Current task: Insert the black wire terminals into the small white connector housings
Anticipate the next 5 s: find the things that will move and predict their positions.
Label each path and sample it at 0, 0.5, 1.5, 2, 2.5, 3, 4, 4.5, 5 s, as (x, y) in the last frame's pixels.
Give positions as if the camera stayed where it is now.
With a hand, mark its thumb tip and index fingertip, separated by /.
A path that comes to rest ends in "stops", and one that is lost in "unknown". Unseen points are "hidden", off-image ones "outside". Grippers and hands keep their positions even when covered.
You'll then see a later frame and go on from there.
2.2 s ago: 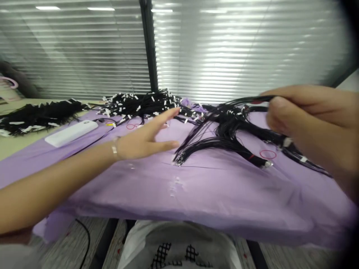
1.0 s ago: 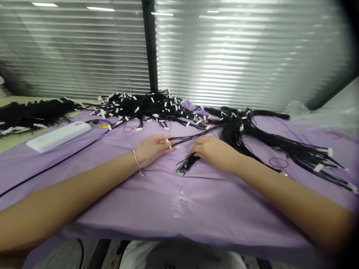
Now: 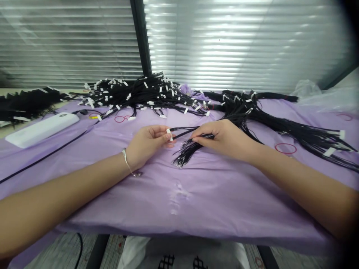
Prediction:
small white connector housing with black wires: (169, 134) (182, 143) (184, 151) (185, 153) (186, 153) (182, 145) (182, 146) (182, 148) (184, 149)
bunch of black wires with metal terminals: (222, 126) (231, 131) (230, 139) (231, 140) (235, 139) (233, 129) (231, 134) (232, 136) (233, 136)
left hand: (176, 135)/(174, 134) (189, 145)/(188, 143) (190, 153)/(192, 152) (191, 154)/(192, 152) (192, 155)/(191, 153) (188, 147)/(188, 145) (186, 147)/(188, 146) (188, 149)/(190, 148) (189, 151)/(190, 150)
right hand: (196, 140)/(191, 142) (200, 143)/(196, 146) (198, 151)/(198, 159) (198, 152)/(198, 158) (191, 151)/(190, 157) (203, 145)/(199, 143) (200, 146)/(195, 146) (202, 149)/(197, 152) (198, 153)/(197, 157)

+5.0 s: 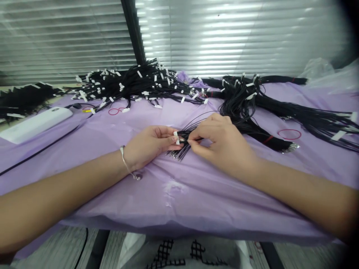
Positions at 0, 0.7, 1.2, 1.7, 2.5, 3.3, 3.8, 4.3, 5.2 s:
bunch of black wires with metal terminals: (229, 121) (227, 124) (228, 123) (228, 125) (223, 127) (222, 126) (222, 128) (223, 125) (224, 125)
left hand: (182, 139)/(184, 139) (183, 142)/(188, 141) (184, 143)/(188, 141) (184, 144)/(189, 141) (176, 133)/(177, 134) (179, 135)/(181, 135) (180, 136)/(180, 136) (182, 138)/(183, 137) (182, 142)/(185, 140)
right hand: (192, 141)/(191, 146) (191, 139)/(190, 143) (191, 140)/(191, 145) (188, 140)/(188, 146) (188, 149)/(186, 150) (188, 145)/(188, 148) (187, 150)/(188, 154) (193, 141)/(192, 145) (193, 141)/(191, 146)

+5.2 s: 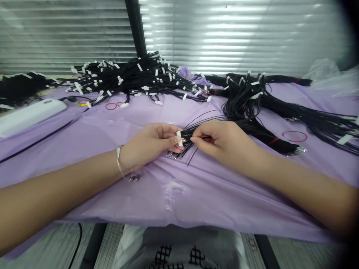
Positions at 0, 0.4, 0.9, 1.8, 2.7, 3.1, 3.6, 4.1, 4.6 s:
small white connector housing with black wires: (179, 139) (179, 140) (180, 141) (176, 132) (179, 137) (179, 137) (179, 138) (178, 139) (176, 134)
left hand: (185, 141)/(187, 139) (185, 141)/(187, 140) (185, 143)/(189, 142) (179, 133)/(183, 132) (184, 139)/(188, 137) (185, 140)/(188, 139) (182, 140)/(188, 139) (184, 141)/(188, 142) (180, 136)/(184, 136)
right hand: (196, 141)/(194, 145) (196, 139)/(194, 144) (188, 142)/(189, 146) (193, 140)/(190, 141) (199, 141)/(198, 147) (196, 140)/(193, 144) (192, 138)/(189, 141) (192, 141)/(188, 145) (188, 141)/(184, 140)

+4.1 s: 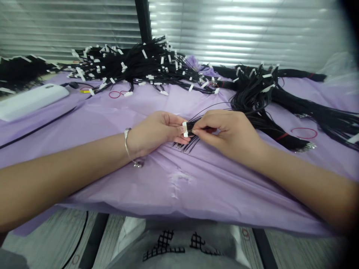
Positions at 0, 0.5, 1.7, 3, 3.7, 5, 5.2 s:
small white connector housing with black wires: (185, 129) (183, 124) (184, 127) (188, 115) (185, 85) (182, 104) (185, 107)
bunch of black wires with metal terminals: (240, 118) (241, 116) (242, 117) (243, 113) (233, 113) (237, 113) (238, 113)
left hand: (191, 132)/(196, 133) (187, 126)/(192, 127) (191, 130)/(194, 129) (194, 117)/(191, 118) (188, 96)/(194, 84) (187, 112)/(190, 105) (191, 115)/(194, 111)
right hand: (199, 132)/(195, 136) (196, 131)/(191, 131) (198, 128)/(197, 130) (205, 115)/(203, 115) (203, 112)/(195, 113) (200, 121)/(194, 126) (198, 121)/(191, 127)

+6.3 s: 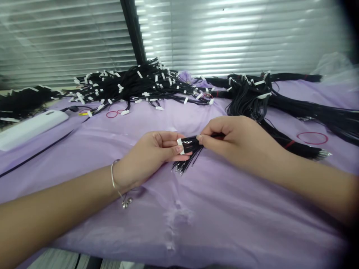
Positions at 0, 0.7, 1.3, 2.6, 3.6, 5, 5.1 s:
small white connector housing with black wires: (181, 146) (180, 147) (181, 149) (174, 136) (171, 132) (179, 143) (179, 143)
bunch of black wires with metal terminals: (242, 126) (241, 125) (241, 128) (237, 128) (233, 132) (236, 125) (236, 125)
left hand: (187, 150)/(191, 141) (189, 150)/(191, 143) (190, 153)/(192, 145) (181, 137)/(185, 130) (177, 132)/(179, 124) (185, 144)/(189, 135) (185, 144)/(189, 135)
right hand: (201, 138)/(205, 149) (202, 142)/(199, 149) (196, 144)/(196, 151) (196, 148)/(192, 147) (190, 159)/(189, 159) (207, 140)/(209, 150) (208, 141)/(209, 150)

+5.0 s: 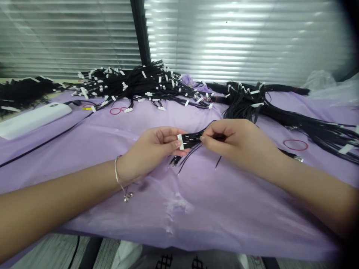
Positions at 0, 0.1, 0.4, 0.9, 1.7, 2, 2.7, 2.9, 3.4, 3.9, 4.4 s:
right hand: (206, 140)/(207, 149) (206, 141)/(207, 149) (205, 142)/(203, 148) (196, 148)/(194, 153) (190, 144)/(189, 146) (189, 142)/(187, 146) (203, 141)/(206, 132) (203, 140)/(204, 136) (206, 145)/(204, 151) (203, 146)/(198, 149) (198, 148)/(195, 151)

